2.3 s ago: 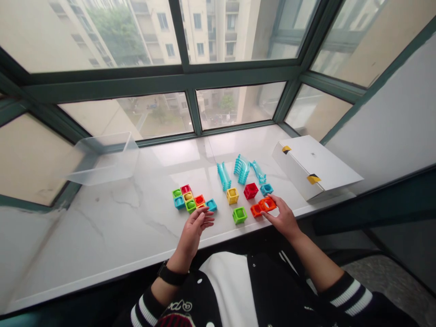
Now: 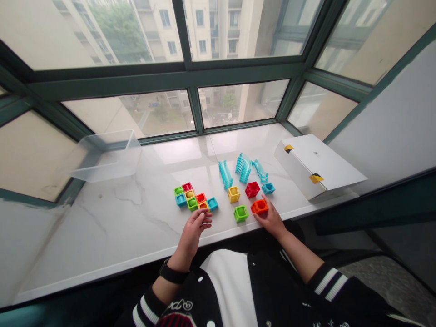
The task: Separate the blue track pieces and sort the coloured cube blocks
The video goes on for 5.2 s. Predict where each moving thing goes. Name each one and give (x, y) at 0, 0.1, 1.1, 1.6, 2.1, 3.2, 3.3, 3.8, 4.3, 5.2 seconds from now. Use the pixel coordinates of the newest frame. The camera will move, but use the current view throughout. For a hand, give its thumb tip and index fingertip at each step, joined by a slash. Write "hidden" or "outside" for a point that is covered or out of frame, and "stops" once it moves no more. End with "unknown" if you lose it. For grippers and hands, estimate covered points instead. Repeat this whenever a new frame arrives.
yellow cube block: (203, 205) (203, 205) (203, 205) (203, 205) (203, 205) (203, 205) (203, 205) (204, 210) (207, 216) (210, 218)
green cube block: (193, 204) (193, 204) (193, 204) (193, 204) (193, 204) (193, 204) (193, 204) (192, 208) (193, 220) hidden
cluster of joined multicoloured cube blocks: (185, 193) (185, 193) (185, 193) (185, 193) (185, 193) (185, 193) (185, 193) (182, 199) (186, 206) (185, 210)
left hand: (205, 213)/(207, 211) (204, 213)/(207, 211) (197, 212)/(199, 210) (198, 212)/(200, 210) (197, 212)/(199, 211) (197, 206)/(195, 196) (194, 204)/(191, 194) (189, 211)/(189, 202) (193, 218)/(193, 212) (204, 215)/(212, 208)
right hand: (255, 213)/(262, 196) (255, 213)/(262, 195) (255, 188)/(251, 184) (254, 188)/(252, 185) (270, 181)/(269, 178) (232, 198)/(225, 193) (222, 206)/(215, 199) (209, 223)/(207, 213) (211, 226)/(210, 219) (214, 218)/(214, 222)

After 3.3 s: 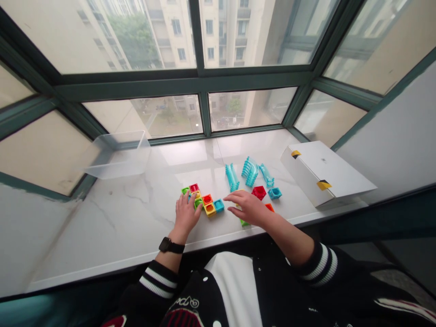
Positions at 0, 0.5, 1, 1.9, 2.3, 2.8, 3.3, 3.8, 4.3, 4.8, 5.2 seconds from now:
yellow cube block: (210, 209) (210, 210) (214, 217) (216, 219) (218, 222) (227, 202) (226, 203) (241, 193) (247, 187) (241, 191) (241, 191)
green cube block: (199, 203) (199, 208) (200, 220) hidden hidden hidden hidden hidden hidden hidden hidden
orange cube block: (207, 199) (207, 201) (207, 208) hidden hidden (207, 211) stops
cluster of joined multicoloured cube blocks: (191, 193) (189, 199) (193, 206) (192, 210) stops
left hand: (201, 204)/(198, 195) (195, 211)/(196, 202) (199, 219)/(199, 213) (210, 216)/(218, 209) (210, 216)/(217, 210) (225, 219)/(217, 196) (225, 212)/(220, 198) (240, 201)/(238, 187) (240, 202)/(236, 186) (238, 200)/(239, 188) (237, 201)/(239, 191)
right hand: (229, 208)/(223, 200) (215, 225)/(213, 214) (217, 227)/(216, 221) (219, 220)/(220, 223) (224, 221)/(222, 224) (233, 203)/(232, 201) (236, 200)/(232, 196) (241, 200)/(242, 183) (246, 194)/(247, 179) (240, 196)/(239, 184) (240, 197)/(239, 186)

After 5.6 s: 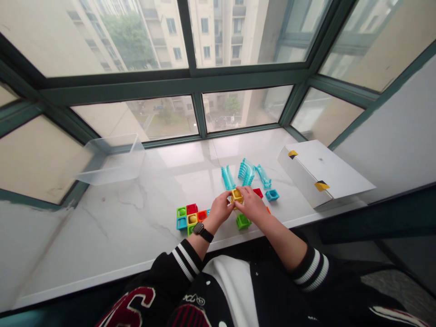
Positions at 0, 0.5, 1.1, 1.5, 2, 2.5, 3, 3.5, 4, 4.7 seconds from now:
green cube block: hidden hidden hidden (195, 232) (195, 232) (195, 232) (200, 231) (205, 231) (219, 213) (237, 214)
left hand: (233, 204)/(235, 195) (235, 204)/(235, 194) (234, 204)/(235, 193) (211, 200)/(211, 192) (186, 220)/(187, 214) (188, 224)/(196, 215) (196, 223)/(204, 218) (193, 220)/(201, 214) (219, 224)/(214, 209) (236, 223)/(233, 209)
right hand: (237, 202)/(236, 188) (246, 200)/(239, 185) (245, 199)/(240, 187) (246, 199)/(239, 187) (247, 198)/(240, 183) (208, 239)/(200, 231) (203, 247)/(197, 235) (214, 234)/(212, 231) (220, 221)/(223, 217) (239, 223)/(237, 202)

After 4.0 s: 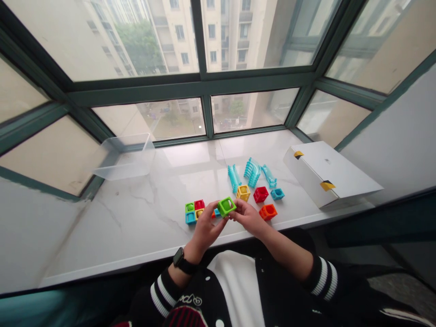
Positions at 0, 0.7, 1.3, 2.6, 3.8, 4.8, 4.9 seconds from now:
green cube block: (227, 207) (245, 208) (258, 207) (251, 212) (252, 212) (249, 214) (249, 214)
left hand: (227, 217)/(222, 203) (242, 217)/(240, 203) (250, 224)/(246, 203) (247, 224)/(248, 211) (247, 224)/(249, 210) (201, 213)/(201, 206) (199, 215)/(197, 206)
right hand: (228, 213)/(230, 211) (245, 216)/(243, 197) (257, 213)/(255, 198) (252, 220)/(246, 207) (252, 220)/(247, 207) (251, 213)/(248, 199) (247, 212)/(242, 201)

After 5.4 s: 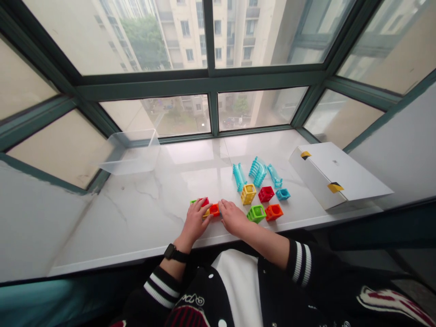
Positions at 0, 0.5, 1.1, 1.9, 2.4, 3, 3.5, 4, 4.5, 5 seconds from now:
blue cube block: (221, 208) (222, 214) (230, 197) (233, 203) (241, 202) (307, 184) (288, 189) (285, 191) stops
left hand: (210, 214)/(213, 205) (212, 220)/(216, 217) (216, 221)/(219, 219) (233, 213)/(226, 200) (239, 214)/(236, 200) (214, 221)/(217, 210) stops
right hand: (224, 219)/(217, 204) (227, 214)/(224, 213) (235, 204)/(233, 191) (238, 214)/(235, 193) (238, 214)/(237, 190) (301, 187)/(310, 175) (283, 193)/(288, 182) (280, 196)/(287, 184) stops

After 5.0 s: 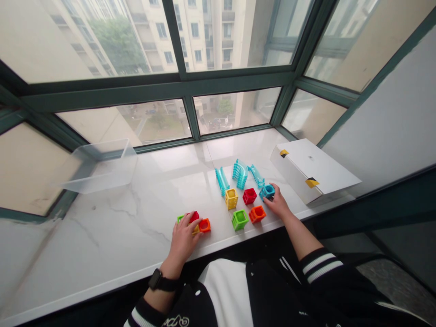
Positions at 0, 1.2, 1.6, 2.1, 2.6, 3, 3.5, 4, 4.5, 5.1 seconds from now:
orange cube block: (205, 225) (205, 225) (205, 225) (206, 227) (205, 222) (208, 215) (208, 218) (209, 218) (254, 198) (261, 210)
left hand: (197, 231)/(201, 220) (202, 229)/(203, 217) (200, 231)/(203, 219) (198, 234)/(203, 218) (201, 229)/(200, 213) (209, 230)/(201, 212) (212, 226)/(207, 215) (214, 227)/(206, 219) (202, 224)/(199, 214) (197, 225)/(197, 218)
right hand: (264, 198)/(270, 184) (265, 194)/(275, 174) (215, 227)/(206, 214) (210, 232)/(210, 224) (214, 229)/(209, 216) (212, 228)/(214, 212) (213, 225)/(213, 209) (207, 233)/(207, 205) (251, 206)/(252, 189) (259, 215)/(262, 200)

